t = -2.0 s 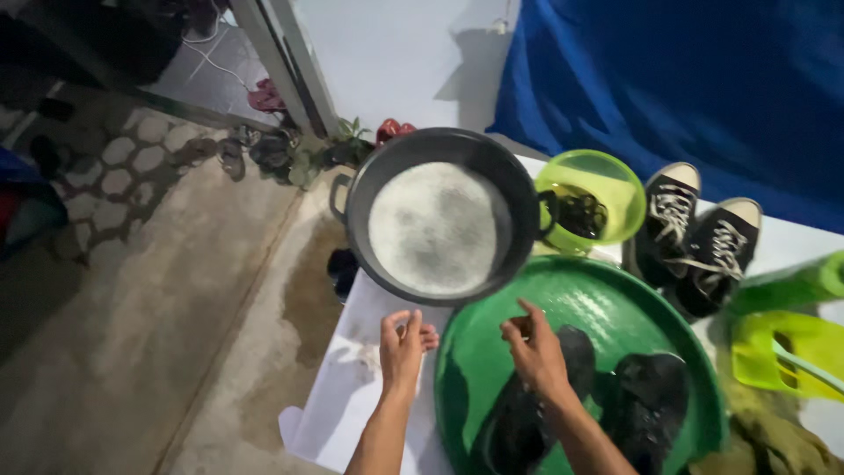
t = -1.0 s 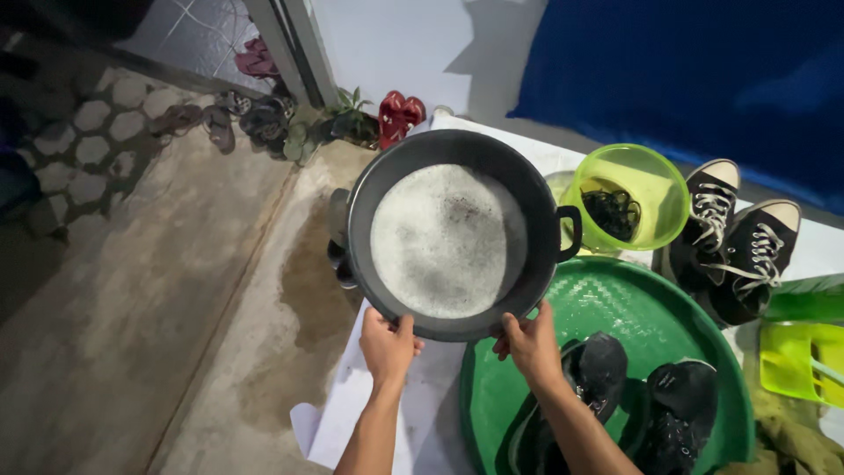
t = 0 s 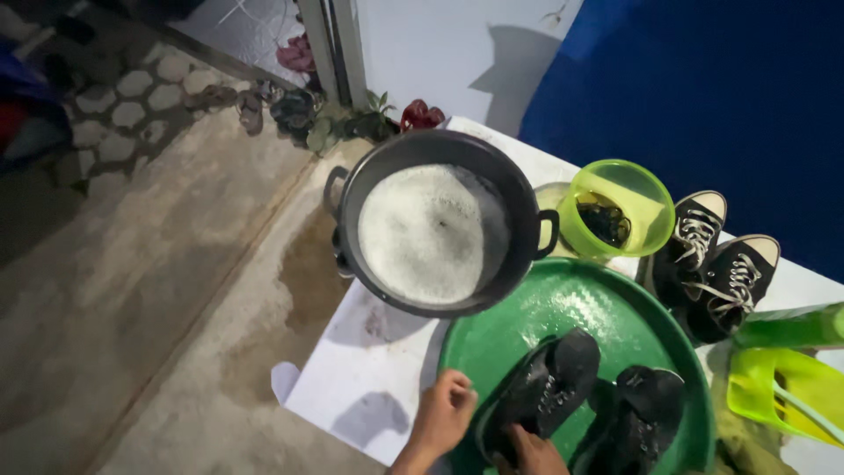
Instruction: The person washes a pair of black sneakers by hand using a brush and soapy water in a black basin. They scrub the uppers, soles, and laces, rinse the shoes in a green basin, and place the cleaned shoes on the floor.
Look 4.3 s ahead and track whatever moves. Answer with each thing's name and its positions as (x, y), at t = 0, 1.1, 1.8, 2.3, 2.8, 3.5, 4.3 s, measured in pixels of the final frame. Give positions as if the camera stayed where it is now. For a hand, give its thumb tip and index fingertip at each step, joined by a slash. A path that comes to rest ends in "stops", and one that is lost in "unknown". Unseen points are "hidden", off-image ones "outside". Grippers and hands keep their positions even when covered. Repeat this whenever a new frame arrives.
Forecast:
black sneaker with white sole: (543, 393) (554, 347) (435, 217) (440, 212) (436, 226) (441, 234) (444, 241)
left hand: (476, 393)/(469, 385) (497, 346)/(517, 354) (443, 239)/(421, 236) (435, 245)/(422, 215) (432, 263)/(423, 252) (432, 204)/(427, 191) (444, 196)/(435, 201)
right hand: (474, 453)/(487, 409) (573, 407)/(566, 377) (470, 287)/(461, 267) (444, 274)/(447, 231) (449, 268)/(441, 247) (448, 265)/(448, 250) (451, 276)/(455, 265)

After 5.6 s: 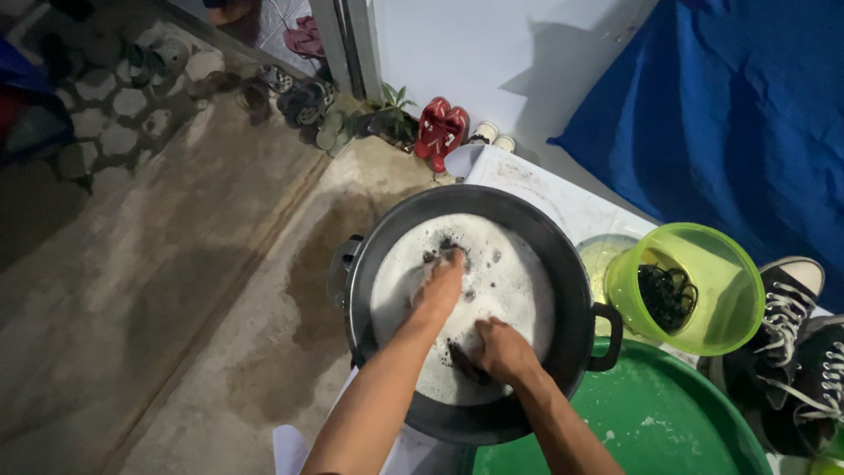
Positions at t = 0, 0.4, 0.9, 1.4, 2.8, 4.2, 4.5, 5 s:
black sneaker with white sole: (462, 321) (464, 322) (464, 317) (469, 312) (465, 287) (483, 284) (491, 281) (498, 265)
left hand: (457, 265)/(456, 253) (454, 266)/(453, 273) (454, 280)/(445, 262) (446, 306)/(409, 286) (453, 301)/(440, 280) (463, 283)/(469, 263) (468, 285)/(479, 274) (462, 287)/(463, 313)
right hand: (468, 349)/(471, 322) (469, 347)/(470, 315) (482, 331)/(492, 312) (507, 321)/(510, 316) (531, 268)/(501, 275) (510, 311)/(510, 285) (504, 321)/(493, 293) (511, 305)/(515, 278)

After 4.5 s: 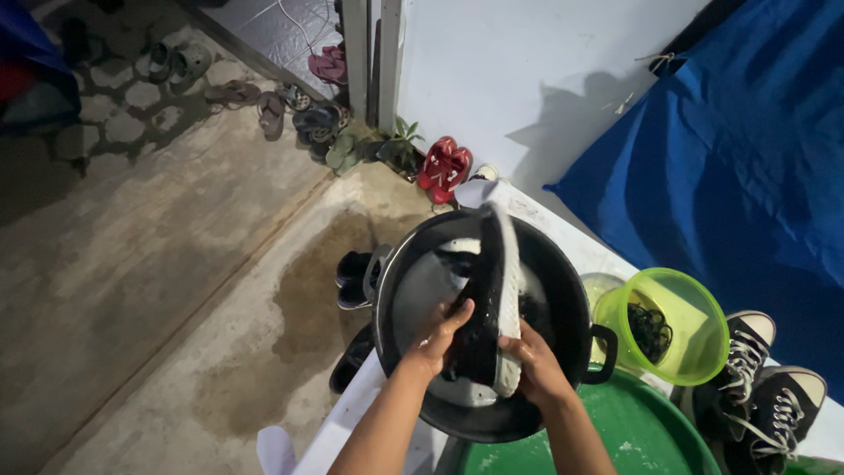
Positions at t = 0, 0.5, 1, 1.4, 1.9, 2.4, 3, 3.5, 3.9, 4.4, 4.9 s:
black sneaker with white sole: (491, 303) (496, 290) (489, 302) (489, 300) (492, 316) (488, 330) (503, 347) (498, 365) (475, 343) (475, 342) (482, 342)
left hand: (471, 304)/(480, 296) (464, 306)/(458, 332) (465, 301)/(468, 311) (506, 348)/(497, 308) (508, 350)/(506, 320) (525, 313)/(521, 331) (539, 313)/(509, 335) (530, 328)/(495, 357) (495, 299)/(472, 314) (485, 318)/(439, 328) (490, 378)/(458, 355)
right hand: (500, 341)/(489, 316) (505, 329)/(508, 306) (547, 300)/(548, 315) (567, 321)/(542, 312) (499, 368)/(532, 307) (508, 368)/(545, 312) (543, 313)/(527, 306) (523, 315)/(513, 341) (517, 299)/(517, 340) (500, 318)/(511, 340) (507, 324)/(509, 341)

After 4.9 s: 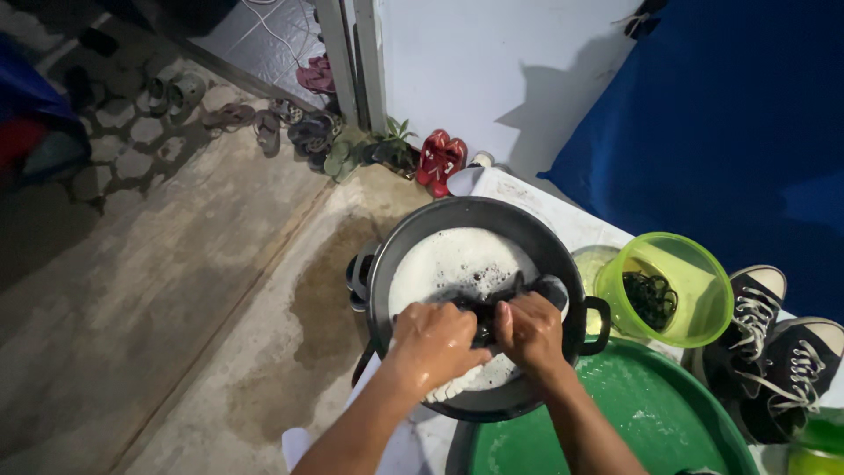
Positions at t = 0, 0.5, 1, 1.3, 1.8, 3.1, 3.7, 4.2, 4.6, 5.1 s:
black sneaker with white sole: (483, 323) (466, 304) (459, 295) (458, 291) (447, 286) (449, 308) (436, 327) (431, 336) (429, 330) (439, 325)
left hand: (491, 358)/(459, 339) (461, 299)/(447, 309) (470, 297)/(458, 290) (468, 286)/(463, 275) (454, 288)/(446, 274) (441, 299)/(445, 304) (414, 311)/(424, 317) (415, 318)/(424, 317) (411, 315)/(422, 316) (440, 323)/(429, 322)
right hand: (507, 304)/(511, 320) (522, 308)/(513, 301) (518, 296)/(487, 308) (537, 278)/(510, 276) (524, 285)/(506, 290) (512, 287)/(485, 290) (530, 283)/(511, 284) (515, 269)/(492, 269) (532, 286)/(522, 282) (511, 282)/(485, 280)

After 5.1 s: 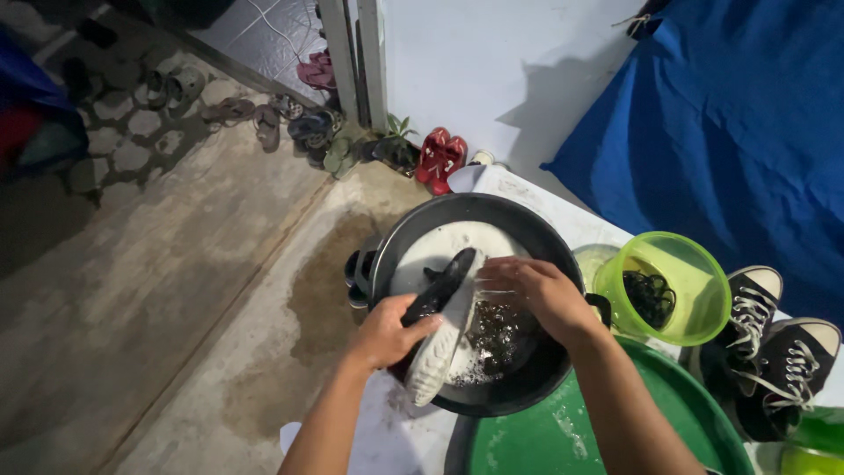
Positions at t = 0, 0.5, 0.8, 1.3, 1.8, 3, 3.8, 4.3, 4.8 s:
black sneaker with white sole: (439, 321) (479, 320) (491, 318) (486, 290) (458, 282) (485, 281) (499, 329) (487, 342) (454, 356)
left hand: (441, 319)/(430, 318) (457, 357)/(438, 332) (480, 317)/(448, 333) (476, 301)/(463, 283) (456, 289)/(453, 276) (476, 307)/(467, 283) (450, 328)/(464, 318) (452, 344)/(452, 319) (467, 319)/(440, 314)
right hand: (510, 280)/(484, 277) (555, 273)/(505, 262) (559, 293)/(518, 273) (551, 279)/(509, 267) (514, 263)/(494, 270) (595, 235)/(571, 242) (537, 291)/(531, 276) (509, 306)/(507, 305) (524, 270)/(507, 273)

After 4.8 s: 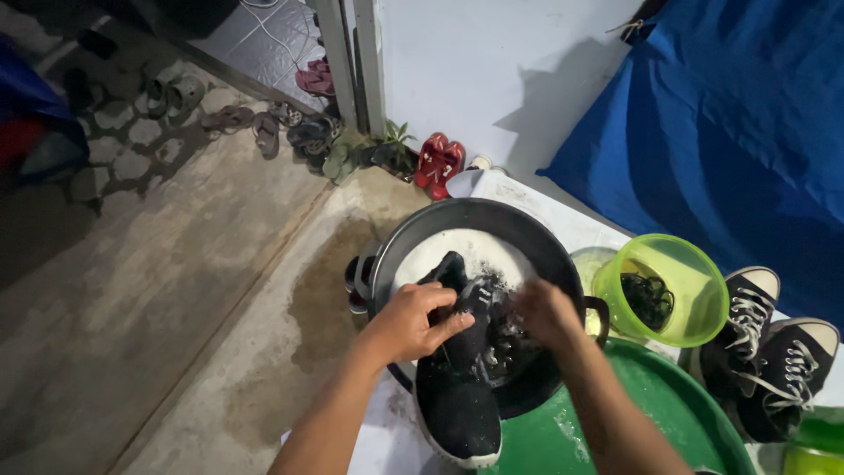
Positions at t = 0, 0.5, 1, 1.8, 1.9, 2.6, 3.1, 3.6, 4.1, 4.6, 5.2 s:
black sneaker with white sole: (455, 359) (445, 355) (448, 350) (455, 342) (454, 342) (442, 336) (452, 327) (447, 333) (454, 335) (451, 335) (461, 323)
left hand: (467, 322)/(440, 317) (466, 323)/(454, 315) (467, 312)/(454, 303) (463, 310)/(450, 303) (460, 308)/(444, 302) (437, 295)/(417, 300) (420, 292)/(423, 294) (423, 302)/(422, 281) (450, 326)/(439, 304) (444, 329)/(435, 306) (453, 316)/(443, 294)
right hand: (524, 273)/(507, 276) (512, 270)/(488, 288) (522, 274)/(514, 286) (523, 259)/(501, 266) (529, 268)/(506, 279) (503, 299)/(480, 309) (493, 301)/(466, 297) (486, 316)/(486, 290) (498, 309)/(492, 296) (519, 289)/(502, 287) (511, 308)/(500, 294)

